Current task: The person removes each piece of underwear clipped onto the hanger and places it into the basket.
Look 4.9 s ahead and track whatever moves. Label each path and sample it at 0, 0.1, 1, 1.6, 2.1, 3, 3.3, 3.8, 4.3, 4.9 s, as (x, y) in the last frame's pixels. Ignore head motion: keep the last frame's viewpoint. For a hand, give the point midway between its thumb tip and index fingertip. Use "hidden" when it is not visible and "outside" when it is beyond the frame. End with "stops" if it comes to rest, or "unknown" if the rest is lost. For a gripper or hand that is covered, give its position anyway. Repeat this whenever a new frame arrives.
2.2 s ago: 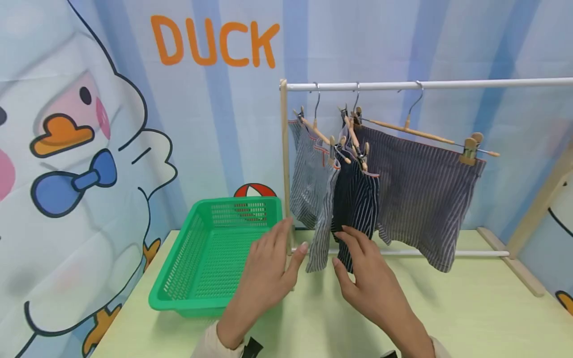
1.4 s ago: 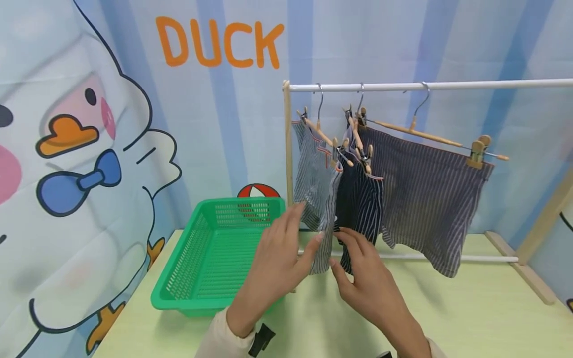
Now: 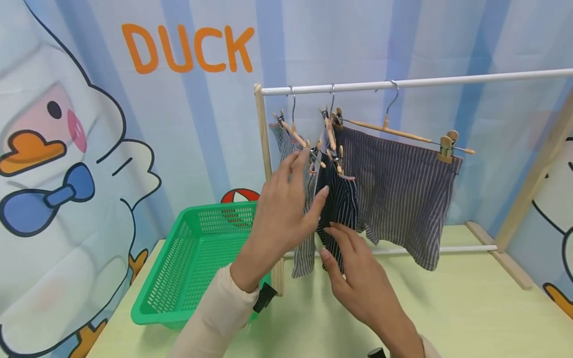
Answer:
light gray striped underwear: (300, 199) (300, 199) (300, 199) (298, 216) (300, 209) (299, 205) (299, 203) (299, 202) (301, 205) (296, 217)
wooden clip hanger: (296, 136) (296, 136) (296, 136) (291, 135) (291, 133) (294, 130) (292, 129) (293, 129) (294, 137) (287, 152)
left hand: (314, 170) (315, 167) (316, 160) (299, 158) (289, 158) (290, 158) (289, 156) (288, 158) (288, 164) (281, 179)

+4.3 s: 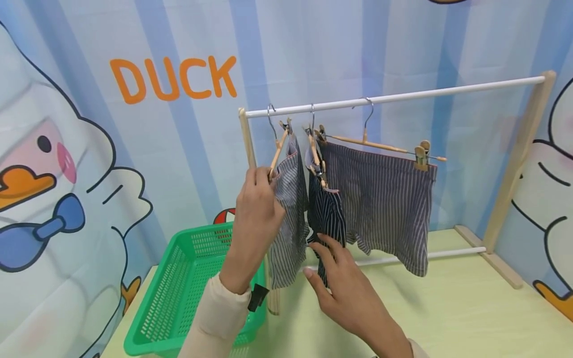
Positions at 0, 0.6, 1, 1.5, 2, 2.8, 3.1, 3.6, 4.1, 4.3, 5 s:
light gray striped underwear: (290, 219) (285, 231) (285, 238) (288, 248) (285, 257) (273, 273) (272, 275) (266, 281) (263, 289) (265, 292) (278, 296)
wooden clip hanger: (278, 153) (272, 168) (271, 175) (276, 188) (274, 198) (268, 208) (272, 212) (270, 218) (271, 229) (274, 232) (287, 246)
left hand: (273, 180) (267, 195) (266, 203) (264, 216) (259, 228) (248, 235) (250, 238) (242, 245) (235, 253) (235, 256) (242, 263)
right hand: (305, 251) (307, 249) (308, 247) (311, 245) (312, 243) (318, 240) (323, 236) (330, 231) (341, 225) (346, 223) (340, 228)

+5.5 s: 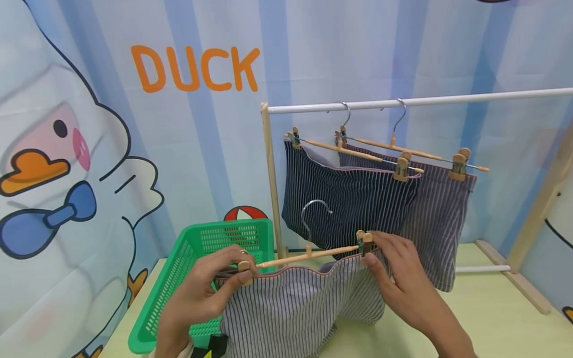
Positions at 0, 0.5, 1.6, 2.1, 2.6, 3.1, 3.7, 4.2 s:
light gray striped underwear: (295, 306) (307, 312) (323, 312) (326, 311) stops
wooden clip hanger: (309, 256) (316, 260) (328, 258) (333, 258) (331, 257) (333, 257) stops
left hand: (257, 269) (261, 272) (268, 259) (272, 256) (269, 252) (271, 257) stops
right hand: (359, 240) (363, 235) (379, 237) (382, 237) (386, 238) (389, 237) stops

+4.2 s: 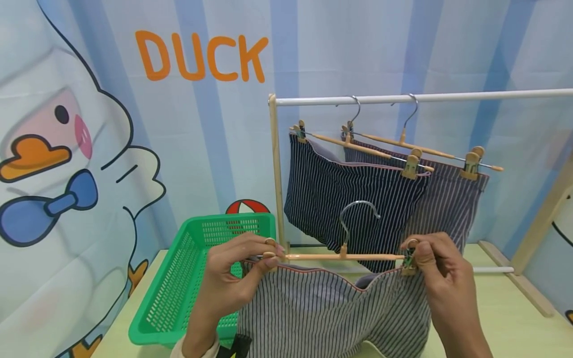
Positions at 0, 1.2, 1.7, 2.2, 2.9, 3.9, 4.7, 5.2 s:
light gray striped underwear: (333, 311) (284, 322) (282, 321) (285, 321) (285, 322) (284, 322) (283, 323) (280, 331)
left hand: (280, 252) (282, 251) (279, 242) stops

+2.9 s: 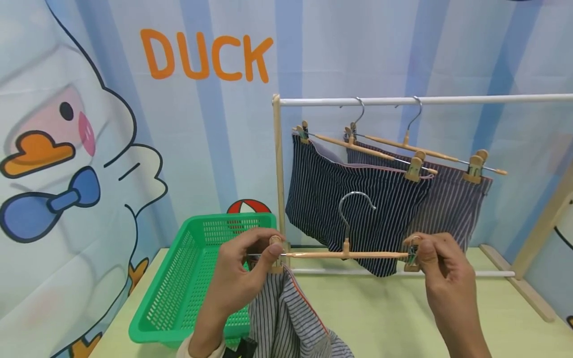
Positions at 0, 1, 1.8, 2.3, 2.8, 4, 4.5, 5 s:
light gray striped underwear: (287, 322) (286, 322) (285, 323) (282, 331) (291, 342) stops
wooden clip hanger: (346, 255) (344, 255) (345, 256) (344, 256) (343, 258) (345, 255) (342, 248) (326, 235)
left hand: (282, 239) (281, 241) (282, 241) (280, 241) (279, 243) (282, 243) (281, 241) (272, 234)

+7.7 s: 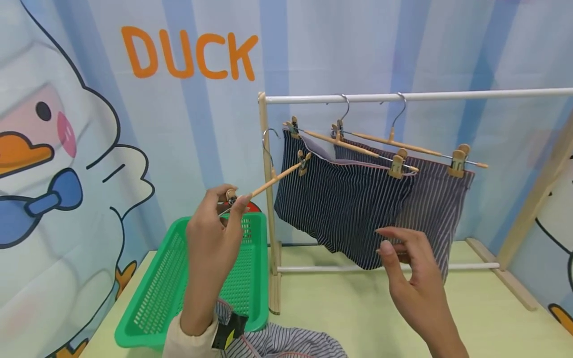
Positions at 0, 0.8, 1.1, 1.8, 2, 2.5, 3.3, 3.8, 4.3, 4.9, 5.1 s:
wooden clip hanger: (273, 180) (274, 160) (277, 155) (272, 152) (270, 151) (268, 140) (279, 136) (286, 136) (281, 133) (281, 140) (282, 142)
left hand: (245, 194) (253, 172) (259, 164) (259, 161) (256, 161) (257, 151) (270, 143) (277, 144) (271, 142) (273, 149) (275, 153)
right hand: (371, 233) (369, 234) (367, 234) (366, 239) (365, 240) (362, 240) (361, 241) (361, 241) (363, 242) (360, 242) (357, 242)

